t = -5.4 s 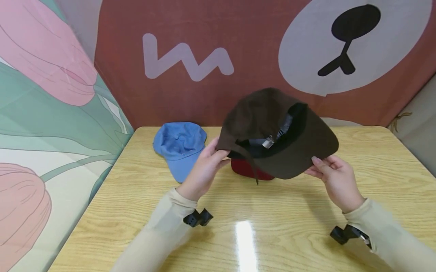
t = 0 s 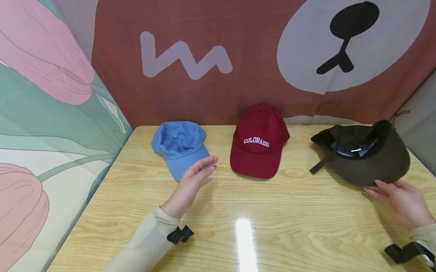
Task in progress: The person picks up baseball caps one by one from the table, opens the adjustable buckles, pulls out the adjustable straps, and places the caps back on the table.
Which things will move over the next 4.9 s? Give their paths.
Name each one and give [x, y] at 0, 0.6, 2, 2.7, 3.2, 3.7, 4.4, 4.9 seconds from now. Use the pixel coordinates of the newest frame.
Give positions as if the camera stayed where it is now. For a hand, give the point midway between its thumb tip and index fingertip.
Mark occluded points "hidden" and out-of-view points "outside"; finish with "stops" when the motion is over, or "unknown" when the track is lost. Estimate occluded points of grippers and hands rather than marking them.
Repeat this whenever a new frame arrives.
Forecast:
right hand: [379, 178] [398, 178] [334, 165] [308, 171] [296, 173] [285, 173] [271, 172] [265, 170]

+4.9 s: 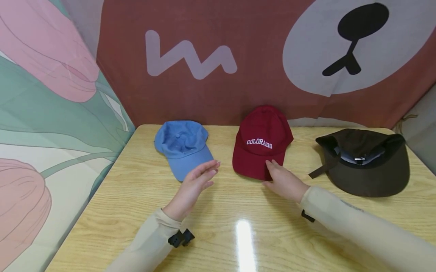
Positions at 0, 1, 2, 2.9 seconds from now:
red Colorado baseball cap: [262, 144] [259, 142] [273, 138] [272, 128]
right hand: [268, 172] [268, 169] [297, 153] [295, 149]

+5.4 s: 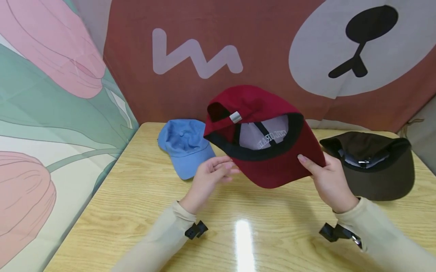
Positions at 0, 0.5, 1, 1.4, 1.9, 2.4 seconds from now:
red Colorado baseball cap: [263, 135] [268, 137] [261, 142] [256, 141] [254, 137] [249, 138]
left hand: [233, 163] [221, 148] [227, 148] [221, 142] [221, 132] [222, 113]
right hand: [299, 152] [309, 157] [306, 159] [302, 154] [295, 149] [287, 146]

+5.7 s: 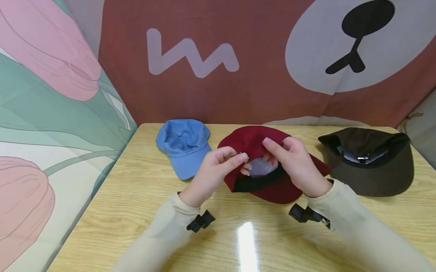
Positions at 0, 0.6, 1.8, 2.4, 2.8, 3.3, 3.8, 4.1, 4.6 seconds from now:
red Colorado baseball cap: [266, 162] [250, 161] [251, 169] [254, 167] [254, 168] [255, 167] [255, 165] [255, 165] [256, 160]
left hand: [248, 161] [245, 141] [246, 122] [249, 124] [247, 125] [248, 125] [249, 122] stops
right hand: [266, 148] [261, 135] [256, 121] [258, 124] [260, 123] [260, 122] [261, 122] [263, 120] [266, 115]

